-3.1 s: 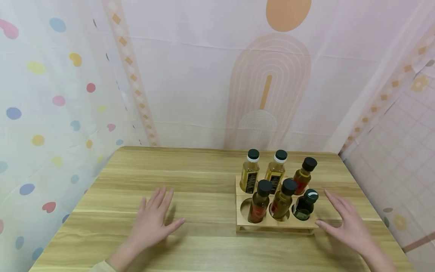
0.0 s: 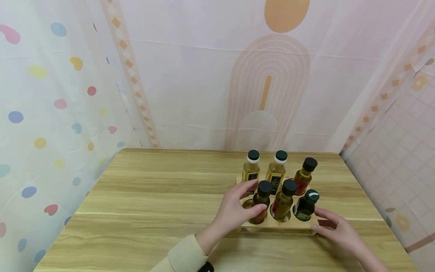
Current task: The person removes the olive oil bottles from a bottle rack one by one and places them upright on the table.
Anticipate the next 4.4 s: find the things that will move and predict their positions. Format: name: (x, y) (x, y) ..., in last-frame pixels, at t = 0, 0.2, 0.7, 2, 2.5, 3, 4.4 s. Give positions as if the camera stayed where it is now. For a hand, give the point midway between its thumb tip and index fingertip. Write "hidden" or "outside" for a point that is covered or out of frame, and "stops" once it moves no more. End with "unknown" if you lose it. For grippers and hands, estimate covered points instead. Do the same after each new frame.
olive oil bottle with red label and black cap: (260, 202) (260, 202) (260, 204) (252, 189) (216, 175) (191, 171) (166, 162)
left hand: (253, 191) (253, 190) (254, 187) (242, 173) (205, 157) (178, 154) (152, 144)

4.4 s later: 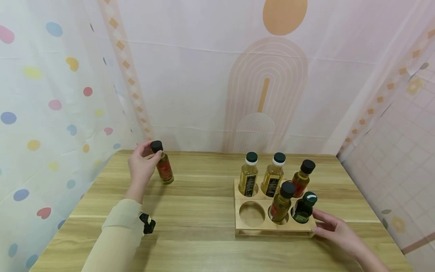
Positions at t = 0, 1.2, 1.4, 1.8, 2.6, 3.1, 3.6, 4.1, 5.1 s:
left hand: (149, 145) (148, 169) (154, 173) (172, 183) (205, 190) (228, 194) (249, 196) (268, 192) (278, 189)

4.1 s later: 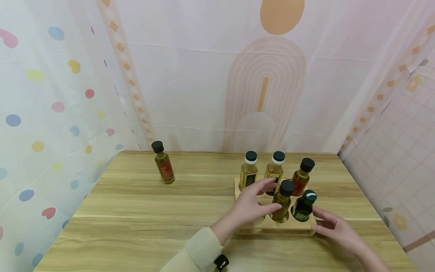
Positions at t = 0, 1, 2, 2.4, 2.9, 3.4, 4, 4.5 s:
olive oil bottle with red label and black cap: (281, 202) (281, 202) (281, 197) (267, 194) (237, 184) (208, 184) (175, 182) (161, 180)
left hand: (268, 190) (277, 187) (277, 180) (262, 176) (228, 167) (197, 166) (161, 165) (145, 163)

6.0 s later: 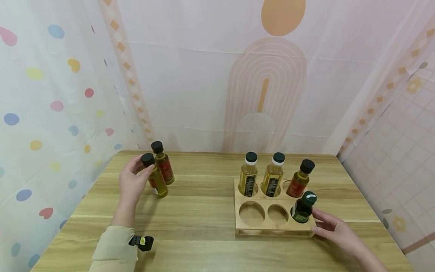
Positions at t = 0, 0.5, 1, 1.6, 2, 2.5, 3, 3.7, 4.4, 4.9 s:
left hand: (142, 160) (141, 162) (138, 166) (144, 179) (160, 185) (186, 194) (209, 197) (238, 202) (260, 204) (276, 200)

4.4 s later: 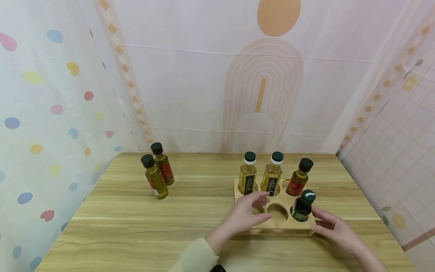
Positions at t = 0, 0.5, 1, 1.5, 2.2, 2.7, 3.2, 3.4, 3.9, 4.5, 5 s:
small dark green olive oil bottle: (302, 206) (302, 206) (302, 206) (302, 206) (303, 206) (304, 205) (306, 202) (300, 202) (279, 198) (249, 189) (224, 187)
left hand: (260, 203) (275, 199) (287, 194) (297, 195) (300, 196) (301, 193) (302, 189) (297, 189) (275, 184) (242, 176) (215, 173)

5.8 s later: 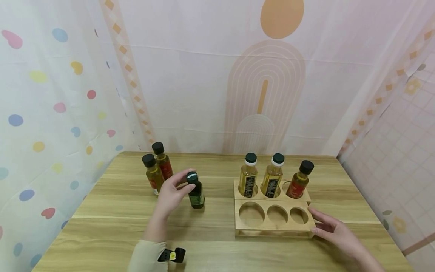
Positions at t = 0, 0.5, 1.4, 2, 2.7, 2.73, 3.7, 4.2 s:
small dark green olive oil bottle: (196, 191) (180, 196) (154, 196) (149, 196) stops
left hand: (186, 177) (170, 181) (143, 181) (137, 179) (138, 182) (138, 182) (132, 174) (145, 167)

